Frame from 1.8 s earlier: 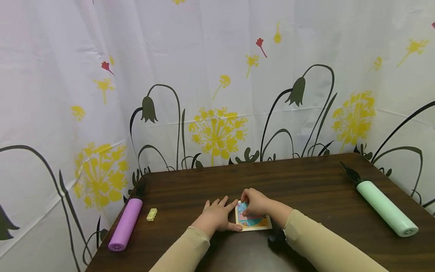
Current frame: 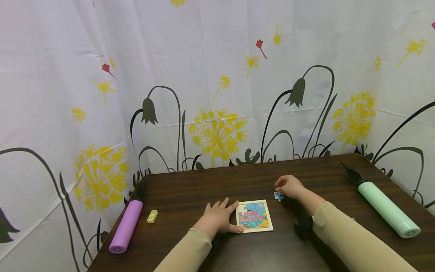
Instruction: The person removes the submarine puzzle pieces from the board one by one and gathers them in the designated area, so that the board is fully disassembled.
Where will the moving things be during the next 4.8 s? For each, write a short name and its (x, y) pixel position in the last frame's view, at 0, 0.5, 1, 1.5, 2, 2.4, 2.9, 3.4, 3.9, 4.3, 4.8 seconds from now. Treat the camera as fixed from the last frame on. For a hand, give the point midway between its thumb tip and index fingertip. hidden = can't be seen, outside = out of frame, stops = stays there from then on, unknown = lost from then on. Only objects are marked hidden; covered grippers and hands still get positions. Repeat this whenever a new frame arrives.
blue edge puzzle piece with two tabs: (251, 206) (251, 206) (248, 207) (249, 206) (249, 205) (250, 206) (250, 205) (251, 208) (255, 200) (291, 192) (301, 193)
right hand: (265, 189) (237, 207) (237, 210) (237, 208) (240, 204) (241, 202) (240, 203) (241, 203) (246, 194) (282, 187) (281, 186)

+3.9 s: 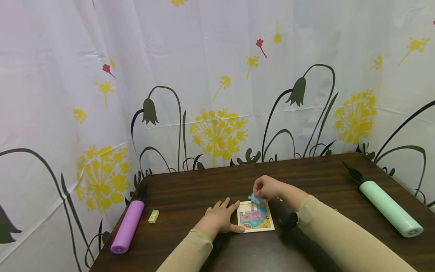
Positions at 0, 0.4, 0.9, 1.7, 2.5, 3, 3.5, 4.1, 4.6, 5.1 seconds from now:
blue edge puzzle piece with two tabs: (256, 199) (293, 192) (302, 193) stops
light blue corner puzzle piece: (262, 206) (262, 206) (262, 206) (259, 209) (264, 201) (309, 190) (316, 191) (325, 192) stops
right hand: (247, 194) (283, 187) (282, 186) (249, 209) (252, 199) (298, 189) (303, 189) (237, 215) stops

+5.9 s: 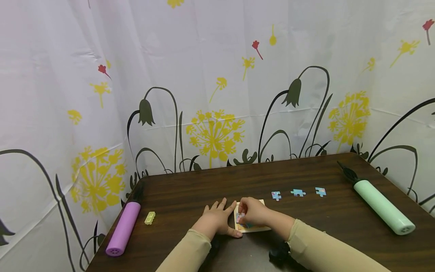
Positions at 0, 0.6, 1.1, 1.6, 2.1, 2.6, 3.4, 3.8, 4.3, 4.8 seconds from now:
pink and blue edge puzzle piece: (241, 217) (239, 221) (240, 220) (273, 207) (283, 209) stops
pink center puzzle piece: (251, 215) (251, 215) (251, 215) (251, 215) (251, 215) (251, 215) (250, 211) (251, 211) (270, 203) (302, 208)
right hand: (231, 217) (232, 220) (232, 217) (263, 203) (263, 202) (240, 213) (240, 207) (241, 208) (259, 196) (291, 199)

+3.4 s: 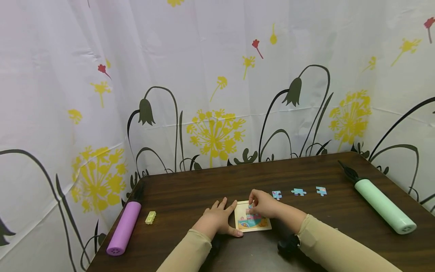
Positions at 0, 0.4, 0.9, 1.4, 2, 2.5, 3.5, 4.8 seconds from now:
pink center puzzle piece: (251, 211) (252, 210) (270, 203) (303, 207) stops
pink, blue and yellow edge puzzle piece: (259, 214) (259, 214) (259, 214) (259, 214) (259, 214) (259, 214) (258, 213) (326, 205)
right hand: (241, 206) (242, 207) (259, 196) (292, 199) (282, 199) (253, 210) (248, 210) (314, 202)

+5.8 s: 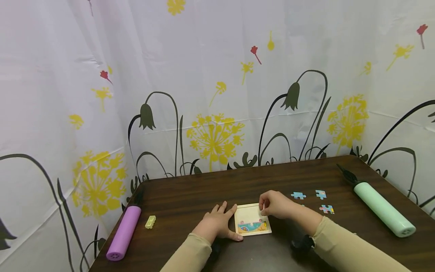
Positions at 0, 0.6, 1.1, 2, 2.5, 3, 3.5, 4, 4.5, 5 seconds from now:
orange and teal corner puzzle piece: (243, 227) (243, 227) (243, 226) (246, 223) (276, 223) (288, 234) stops
right hand: (252, 210) (236, 226) (237, 226) (239, 220) (269, 217) (280, 220) (259, 222) (246, 223) (247, 224) (246, 220)

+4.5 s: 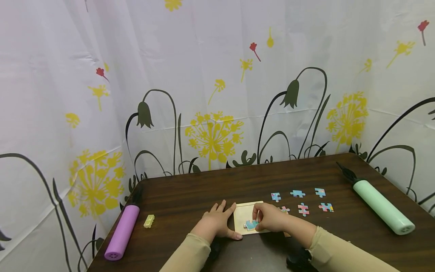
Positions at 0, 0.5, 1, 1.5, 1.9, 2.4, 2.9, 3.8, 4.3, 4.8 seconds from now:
teal edge puzzle piece with orange strip: (251, 224) (252, 224) (262, 220) (308, 223) (311, 227) (311, 231) (311, 231) hidden hidden hidden
right hand: (246, 223) (246, 219) (257, 213) (298, 215) (302, 220) (289, 217) (264, 222) (251, 222) stops

